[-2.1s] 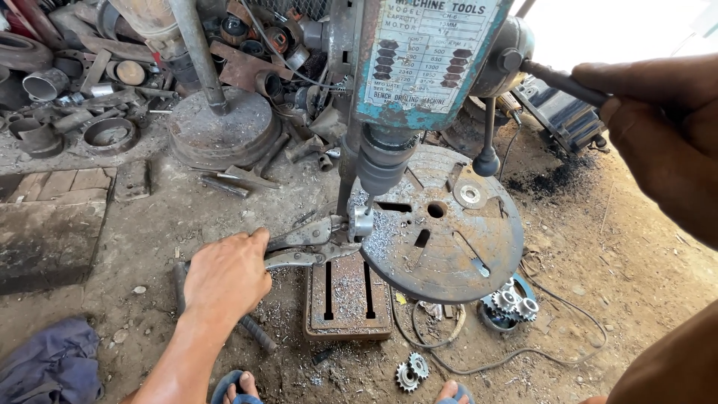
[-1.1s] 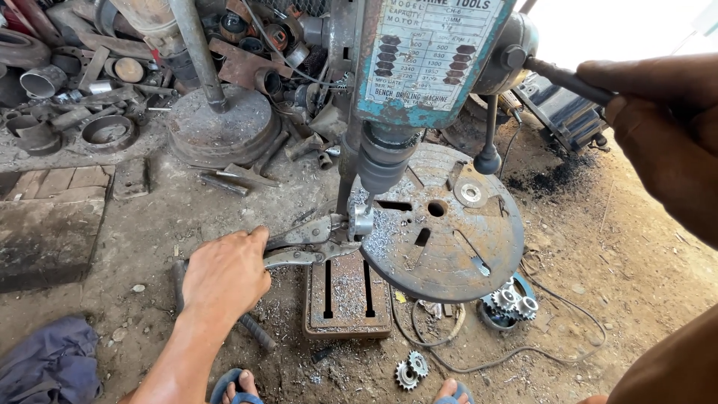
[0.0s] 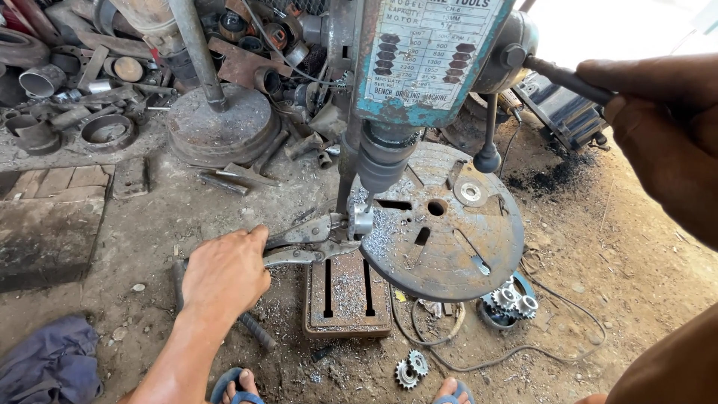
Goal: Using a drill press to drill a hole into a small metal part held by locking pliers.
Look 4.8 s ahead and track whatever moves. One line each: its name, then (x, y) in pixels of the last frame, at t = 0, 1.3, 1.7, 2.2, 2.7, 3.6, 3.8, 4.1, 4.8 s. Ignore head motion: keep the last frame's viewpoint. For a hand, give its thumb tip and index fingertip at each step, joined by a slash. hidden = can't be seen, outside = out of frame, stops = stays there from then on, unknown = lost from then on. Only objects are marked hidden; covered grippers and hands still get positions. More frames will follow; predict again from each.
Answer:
left hand: (257, 265)/(254, 250) (250, 267)/(254, 242) (248, 265)/(255, 230) (256, 264)/(253, 248) (256, 266)/(253, 247) (257, 268)/(254, 243) (256, 266)/(253, 247) stops
right hand: (611, 104)/(586, 69) (612, 104)/(570, 75) (618, 102)/(561, 84) (607, 101)/(566, 73) (608, 97)/(566, 74) (609, 102)/(562, 75) (607, 101)/(565, 74) (607, 106)/(567, 75) (608, 102)/(575, 70)

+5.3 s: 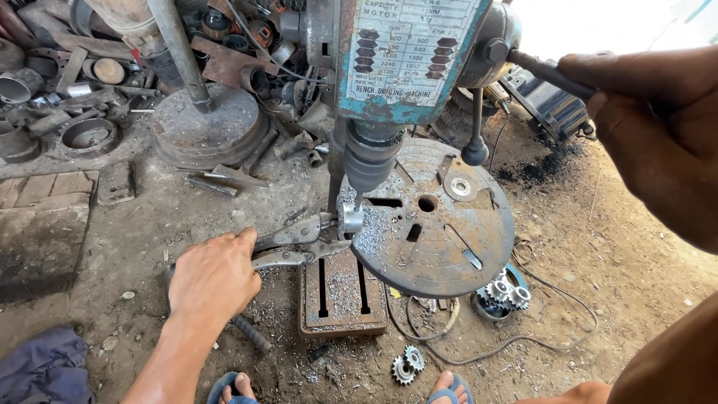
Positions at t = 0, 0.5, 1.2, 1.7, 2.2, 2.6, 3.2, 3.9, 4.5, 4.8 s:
right hand: (594, 93)/(564, 61) (594, 92)/(561, 63) (594, 93)/(548, 64) (591, 96)/(551, 67) (589, 97)/(554, 65) (588, 98)/(560, 63) (591, 100)/(563, 65) (592, 103)/(564, 68) (591, 103)/(561, 70) (588, 108)/(551, 78)

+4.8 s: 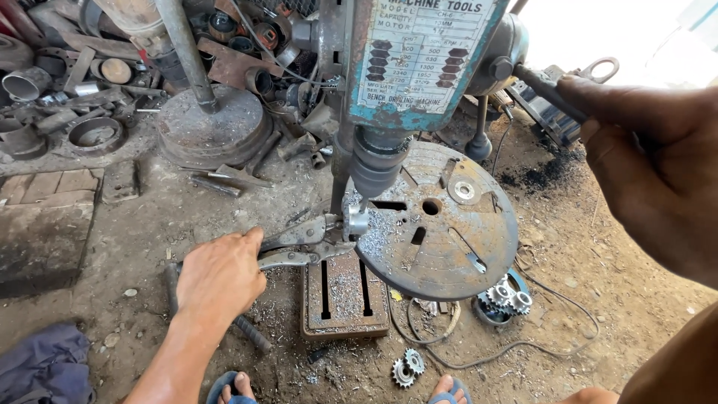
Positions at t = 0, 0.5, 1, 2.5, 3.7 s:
locking pliers: (294, 245) (296, 243) (299, 252) (416, 251) (387, 279)
small metal sprocket with hub: (356, 221) (355, 221) (352, 225) (448, 206) (423, 217)
left hand: (250, 268)/(251, 245) (250, 268)/(250, 249) (244, 274)/(253, 249) (405, 303)/(375, 257) outside
right hand: (593, 118)/(556, 87) (550, 199)/(551, 115) (697, 77)/(703, 68) outside outside

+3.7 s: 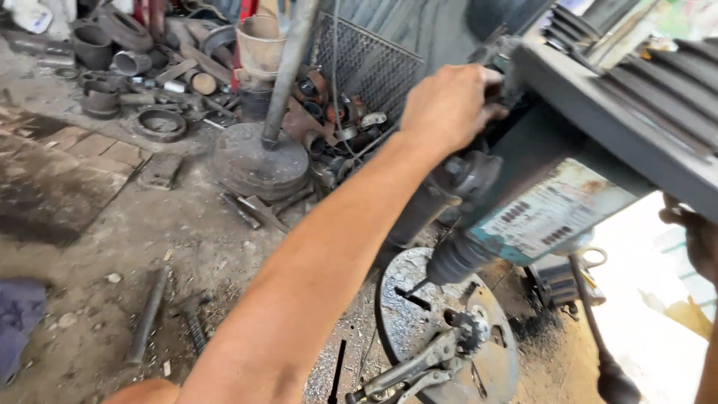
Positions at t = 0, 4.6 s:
locking pliers: (417, 370) outside
left hand: (501, 115)/(494, 86) outside
right hand: (652, 208)/(662, 181) outside

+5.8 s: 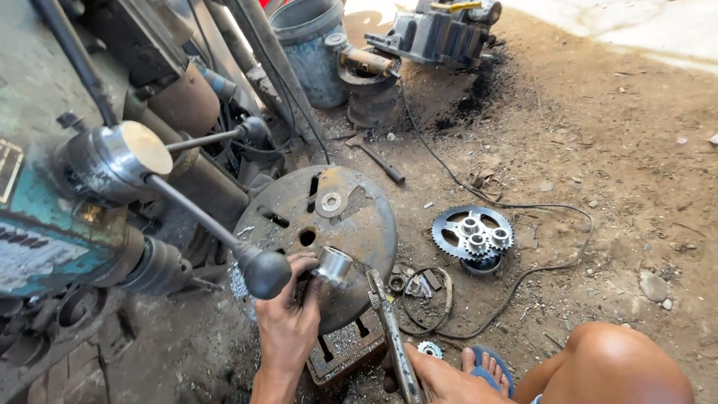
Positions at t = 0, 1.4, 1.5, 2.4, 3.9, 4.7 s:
locking pliers: (392, 333) (373, 342) (371, 341) (363, 344) stops
small metal sprocket with hub: (331, 267) (310, 299) (308, 299) (302, 303) (309, 302) (309, 303)
left hand: (318, 281)/(317, 261) (309, 323)/(299, 297) (307, 323)/(296, 299) (304, 327)/(286, 306) (307, 327)/(292, 307) (300, 362)/(274, 343)
right hand: (394, 359)/(382, 347) (393, 400)/(400, 314) (392, 397)/(400, 314) (387, 403)/(391, 317) (389, 402)/(393, 317) outside/(393, 323)

